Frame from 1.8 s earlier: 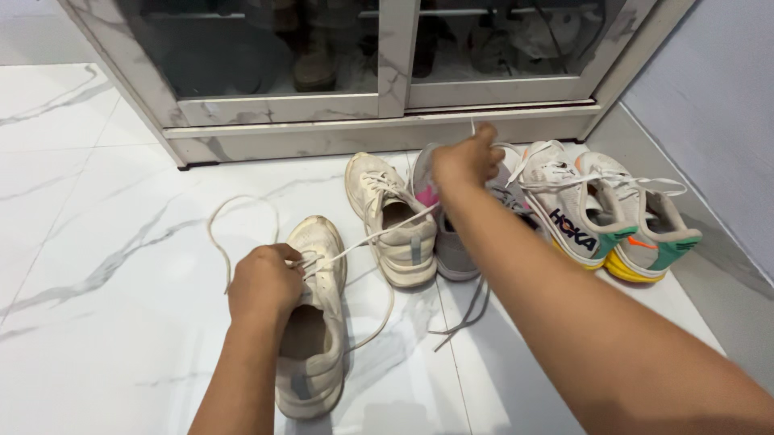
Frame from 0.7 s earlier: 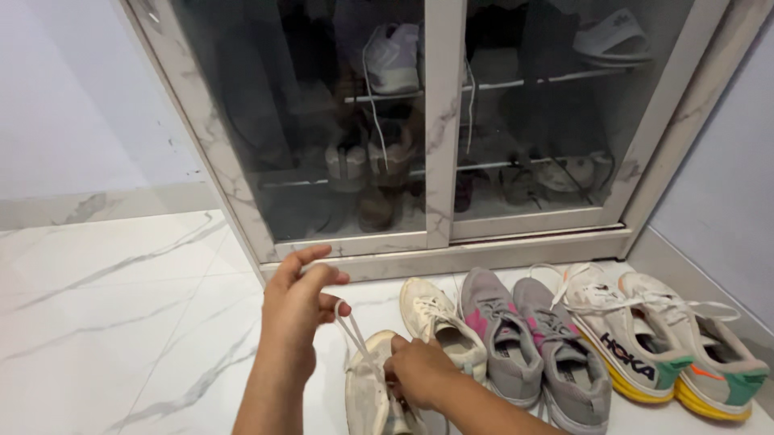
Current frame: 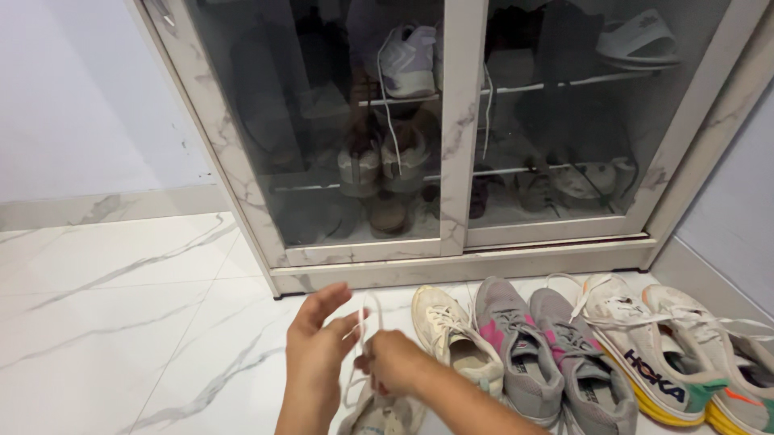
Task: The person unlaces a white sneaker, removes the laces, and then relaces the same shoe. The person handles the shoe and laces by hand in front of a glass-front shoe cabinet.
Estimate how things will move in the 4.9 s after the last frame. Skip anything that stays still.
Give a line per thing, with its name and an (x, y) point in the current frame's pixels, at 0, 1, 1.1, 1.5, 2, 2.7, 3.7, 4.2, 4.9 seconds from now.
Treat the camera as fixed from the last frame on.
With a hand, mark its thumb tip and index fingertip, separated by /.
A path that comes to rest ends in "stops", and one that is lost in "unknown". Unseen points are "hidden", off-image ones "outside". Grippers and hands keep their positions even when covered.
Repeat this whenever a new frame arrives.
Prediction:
cream white sneaker: (381, 413) (397, 413) (391, 414) (383, 416) (385, 407) (390, 423) (403, 424) (397, 432) (397, 379)
white shoelace: (366, 326) (352, 351) (352, 349) (347, 351) (353, 365) (351, 346) (353, 350) (358, 352) (352, 333)
left hand: (349, 325)/(343, 294) (365, 388)/(365, 390) (357, 385)/(358, 386) (347, 383)/(347, 385) (346, 384)/(348, 380) (377, 404)/(372, 383) (374, 395)/(373, 376) (369, 396)/(366, 377) (378, 376)/(381, 358)
right hand: (359, 364)/(371, 370) (374, 391)/(383, 390) (368, 391)/(378, 390) (357, 395)/(367, 393) (340, 357)/(344, 362) (397, 392)/(398, 383) (414, 400)/(412, 386) (404, 410)/(398, 398) (405, 370)/(403, 360)

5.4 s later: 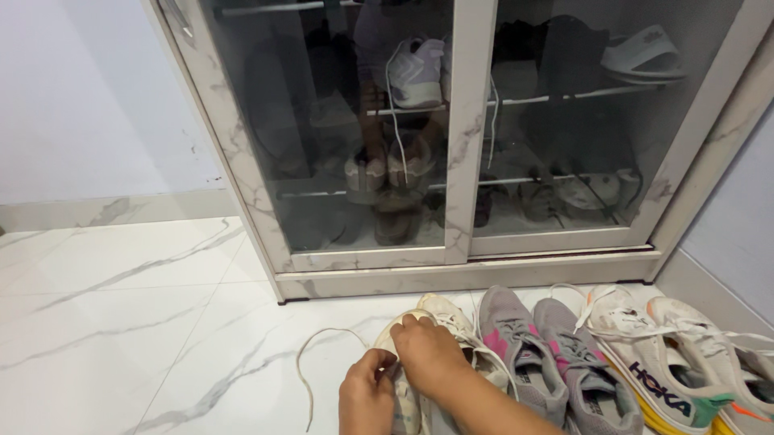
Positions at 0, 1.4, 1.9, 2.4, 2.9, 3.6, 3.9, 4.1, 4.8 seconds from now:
cream white sneaker: (404, 389) (409, 401) (403, 402) (401, 403) (393, 410) (398, 402) (398, 406) (405, 419) (396, 417)
white shoelace: (353, 336) (361, 347) (358, 345) (359, 357) (359, 372) (356, 361) (364, 369) (349, 373) (387, 348)
left hand: (385, 376)/(389, 359) (376, 399)/(385, 382) (371, 402)/(377, 385) (375, 400)/(371, 390) (363, 409)/(360, 380) (381, 370)/(377, 382) (385, 380)/(384, 383) (404, 413)/(387, 370) (365, 410)/(368, 383)
right hand: (413, 353)/(406, 341) (407, 394)/(415, 380) (395, 365)/(399, 364) (370, 372)/(386, 386) (372, 364)/(370, 368) (390, 385)/(397, 383) (396, 381)/(397, 381) (394, 374)/(394, 376) (390, 302)/(389, 311)

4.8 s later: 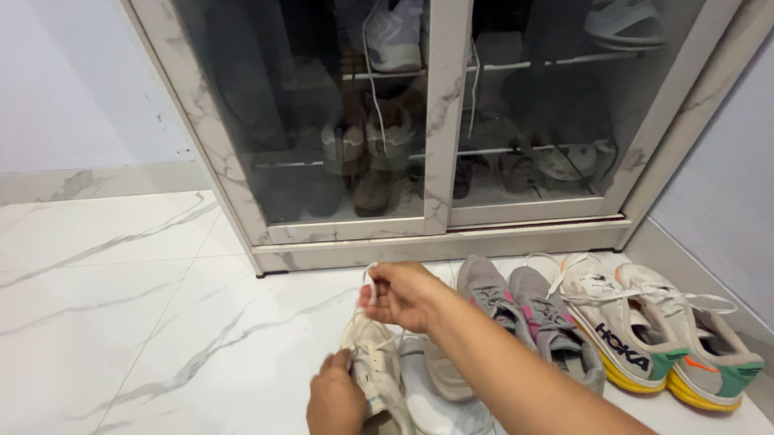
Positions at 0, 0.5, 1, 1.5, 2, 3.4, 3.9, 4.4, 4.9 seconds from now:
cream white sneaker: (376, 381) (379, 382) (378, 383) (380, 380) (378, 374) (394, 361) (393, 365) (382, 359) (356, 349)
white shoelace: (365, 314) (346, 325) (360, 368) (353, 327) (347, 331) (365, 213) (378, 315) (364, 318) (347, 252)
left hand: (345, 376)/(349, 350) (367, 366)/(369, 354) (356, 346)/(358, 346) (350, 385)/(348, 341) (342, 376)/(348, 346) (393, 377)/(367, 338) (373, 314)/(372, 306) (367, 326)/(365, 321) (378, 355)/(346, 324)
right hand: (368, 269)/(367, 278) (400, 331)/(391, 318) (367, 357)/(369, 353) (377, 326)/(376, 335) (370, 292)/(369, 290) (402, 122)/(403, 139) (389, 335)/(387, 317) (377, 327)/(377, 323) (362, 239)/(362, 253)

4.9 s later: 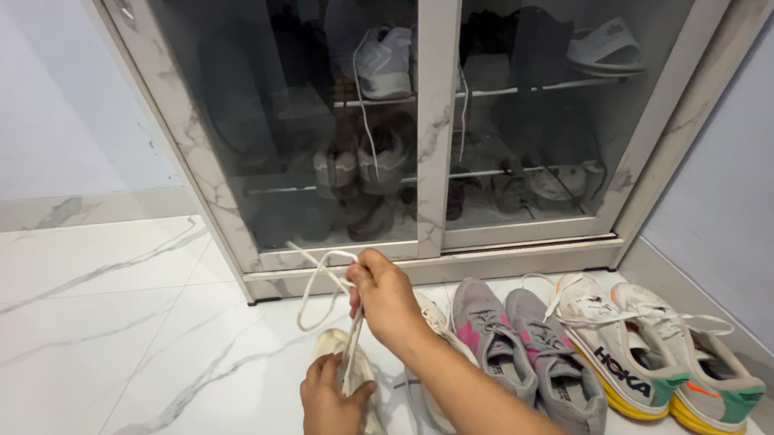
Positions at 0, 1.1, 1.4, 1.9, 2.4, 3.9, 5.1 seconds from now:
cream white sneaker: (348, 381) (338, 386) (331, 385) (360, 364) (361, 336) (327, 337) (325, 364)
white shoelace: (336, 284) (330, 406) (335, 413) (370, 394) hidden hidden hidden
left hand: (371, 386)/(338, 354) (319, 405)/(309, 381) (327, 409)/(301, 377) (368, 395)/(348, 357) (334, 345)/(325, 339) (327, 337)/(302, 324) (331, 374)/(306, 348)
right hand: (351, 271)/(351, 284) (364, 422)/(385, 410) (358, 429)/(372, 424) (372, 393)/(378, 384) (375, 349)/(378, 328) (359, 323)/(353, 316) (314, 322)/(294, 308)

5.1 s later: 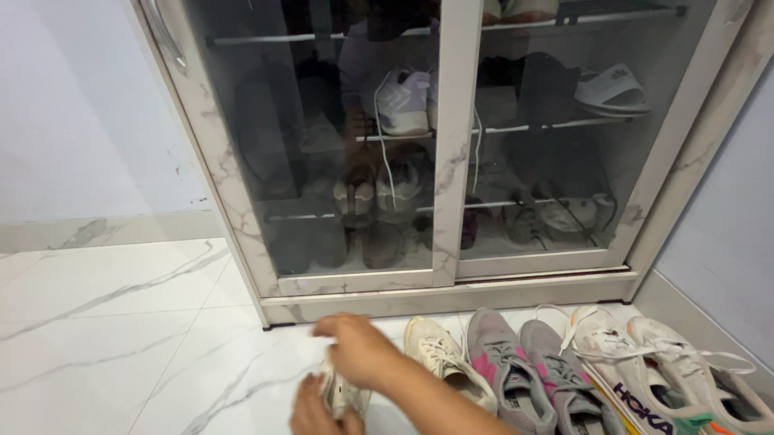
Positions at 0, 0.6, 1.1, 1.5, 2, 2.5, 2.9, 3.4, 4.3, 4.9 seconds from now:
cream white sneaker: (343, 393) (303, 395) (292, 434) (292, 434) (292, 434) (292, 434) (315, 421) (323, 432) stops
white shoelace: hidden hidden outside (335, 405) (70, 430) outside outside stops
cream white sneaker: (447, 362) (447, 362) (447, 362) (447, 362) (447, 362) (447, 362) (447, 362) (454, 416) outside outside
left hand: (346, 403)/(322, 375) (323, 429)/(315, 433) outside (312, 340)/(314, 328) outside outside outside (400, 396)/(396, 376) (426, 419)/(418, 409) (407, 355)/(400, 352)
right hand: (334, 349)/(315, 334) (451, 373)/(444, 356) (443, 384)/(436, 354) (351, 419)/(313, 391) outside outside outside (448, 395)/(441, 354) (437, 412)/(436, 403) (419, 370)/(417, 354)

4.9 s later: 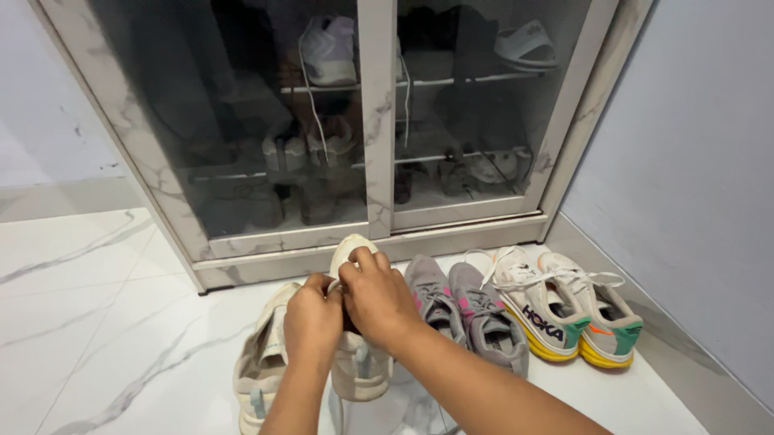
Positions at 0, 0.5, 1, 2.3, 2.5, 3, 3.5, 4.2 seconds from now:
cream white sneaker: (359, 320) (332, 307) (349, 275) outside outside outside outside outside
left hand: (336, 285)/(331, 285) (356, 254)/(349, 238) (347, 242)/(339, 233) (329, 434)/(321, 424) (332, 434)/(329, 423) outside outside outside
right hand: (346, 294)/(343, 281) (368, 257)/(366, 238) (370, 259)/(383, 246) outside/(357, 420) outside/(346, 434) (369, 418)/(365, 422) outside outside

